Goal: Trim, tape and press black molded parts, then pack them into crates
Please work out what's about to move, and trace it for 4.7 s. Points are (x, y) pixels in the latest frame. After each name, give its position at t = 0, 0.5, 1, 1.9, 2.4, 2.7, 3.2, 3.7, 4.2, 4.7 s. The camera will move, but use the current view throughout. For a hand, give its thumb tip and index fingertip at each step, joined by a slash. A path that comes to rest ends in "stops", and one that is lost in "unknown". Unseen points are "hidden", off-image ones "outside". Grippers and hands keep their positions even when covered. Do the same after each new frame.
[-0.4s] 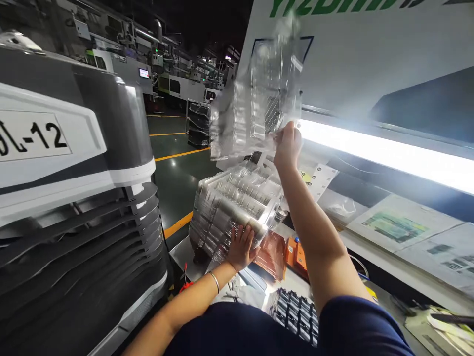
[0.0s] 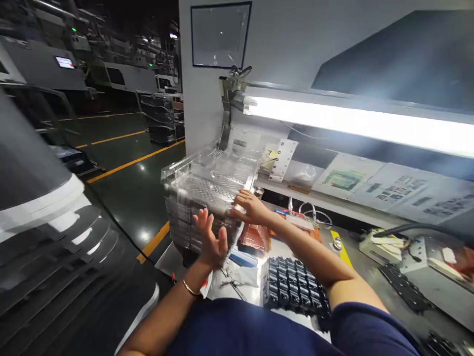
clear plastic compartment tray: (213, 178) (221, 169) stops
amber film strip: hidden (262, 228) (267, 232) (295, 242) (314, 244) (344, 244) (342, 245) (320, 234) (302, 223) (302, 224)
left hand: (223, 226)/(215, 210) (233, 212)/(229, 203) (257, 238)/(256, 245) (302, 256)/(304, 261) (260, 236)/(259, 239) (267, 228)/(263, 224) (337, 227)/(338, 231) (325, 224)/(325, 236) (291, 220)/(289, 222) (288, 221)/(288, 221)
right hand: (226, 210)/(231, 210) (260, 242)/(259, 228) (270, 246)/(264, 246) (302, 254)/(300, 258) (330, 245)/(331, 252) (345, 252)/(340, 253) (352, 251)/(346, 251) (335, 233)/(332, 235) (315, 231)/(317, 233) (314, 232)/(317, 232)

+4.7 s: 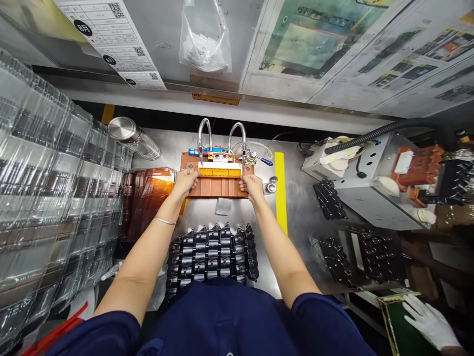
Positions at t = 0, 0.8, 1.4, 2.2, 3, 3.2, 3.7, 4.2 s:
black molded part: (251, 252) (250, 252) (219, 185) (221, 177) (198, 241) (155, 252) (172, 265) (191, 265)
small gray square pad: (224, 207) (224, 207) (224, 207) (224, 207) (224, 207) (223, 208) (246, 214) (262, 199)
left hand: (199, 173)/(197, 175) (162, 209)/(153, 200) (214, 201)/(216, 195) (210, 180)/(209, 173) (179, 269)/(176, 260) (149, 285)/(134, 278) (154, 303)/(153, 284) (164, 296)/(170, 281)
right hand: (241, 177)/(243, 179) (246, 254)/(252, 241) (223, 199)/(216, 191) (263, 161)/(261, 158) (200, 273)/(192, 258) (221, 213)/(225, 207) (250, 224)/(247, 218) (262, 212)/(264, 201)

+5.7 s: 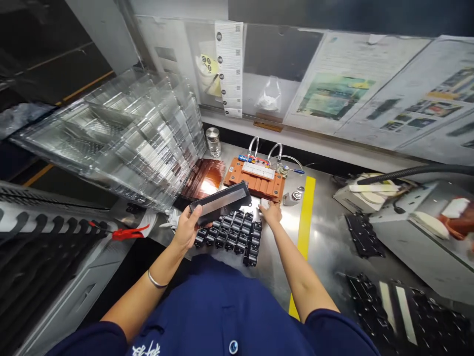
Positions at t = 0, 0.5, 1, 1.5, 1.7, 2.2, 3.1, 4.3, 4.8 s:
amber film strip: hidden hidden hidden hidden hidden hidden (204, 182) (262, 197) (276, 199)
black molded part: (221, 204) (218, 204) (223, 202) (230, 204) (228, 203) (66, 142) (87, 147) hidden hidden
left hand: (202, 205)/(203, 205) (176, 202)/(193, 205) (193, 206)/(198, 205) (210, 229)/(204, 208) (208, 221)/(204, 207) (74, 153)/(37, 136) (190, 186)/(189, 190) (193, 183)/(193, 183) (292, 175)/(296, 178)
right hand: (260, 204)/(268, 202) (256, 205)/(261, 199) (239, 199)/(242, 185) (230, 207)/(254, 186) (239, 203)/(255, 186) (230, 203)/(230, 202) (197, 208)/(197, 199) (274, 206)/(274, 210) (285, 205)/(279, 204)

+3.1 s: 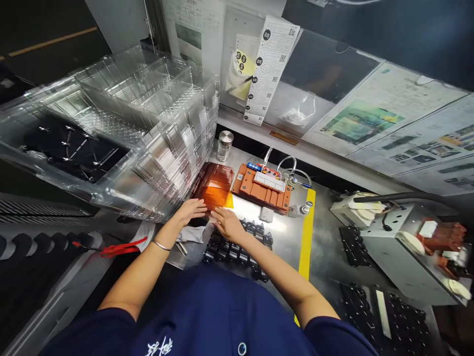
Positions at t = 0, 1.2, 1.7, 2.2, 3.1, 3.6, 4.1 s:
amber film strip: (221, 195) (289, 219) (301, 220) (298, 209) (273, 182) stops
left hand: (206, 199)/(202, 202) (202, 192)/(201, 191) (304, 190)/(306, 193) unknown
right hand: (211, 224)/(209, 212) (300, 229)/(297, 231) (307, 226)/(300, 224) (305, 212)/(299, 210) (284, 192)/(287, 194) (283, 191)/(286, 194) (263, 255)/(266, 249)

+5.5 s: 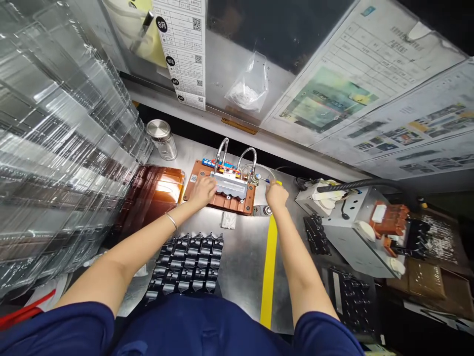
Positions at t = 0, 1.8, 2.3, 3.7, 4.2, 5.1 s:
amber film strip: hidden hidden (163, 196) (188, 234) (183, 262) (220, 203)
black molded part: (230, 187) outside outside outside outside hidden
right hand: (266, 185)/(267, 181) (250, 198)/(248, 194) (263, 182)/(266, 186) (186, 257)/(191, 245) (188, 273)/(188, 274) (238, 202)/(239, 203)

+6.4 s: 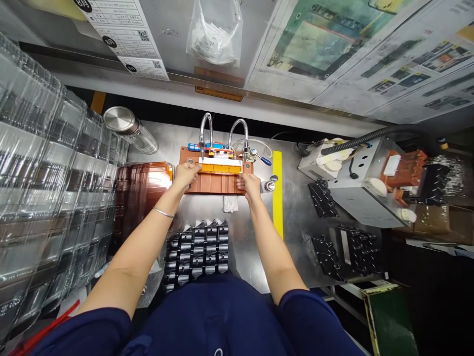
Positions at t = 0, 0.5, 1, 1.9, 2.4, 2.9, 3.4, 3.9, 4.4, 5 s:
amber film strip: hidden hidden hidden hidden hidden hidden (148, 210) (148, 210) (145, 262) (149, 338)
black molded part: (223, 247) (223, 246) (218, 188) (222, 172) (220, 206) (133, 270) hidden hidden hidden hidden
left hand: (202, 166)/(196, 169) (190, 187)/(188, 192) (210, 205)/(212, 197) (210, 178)/(212, 173) (199, 217)/(196, 204) (53, 354)/outside unknown
right hand: (239, 173)/(241, 176) (217, 250)/(224, 234) (228, 203)/(221, 192) (266, 159)/(268, 156) (240, 213)/(236, 200) (195, 308)/(190, 274) (172, 265)/(170, 253) (168, 222)/(172, 225) (173, 264)/(173, 264) (131, 343)/(147, 330)

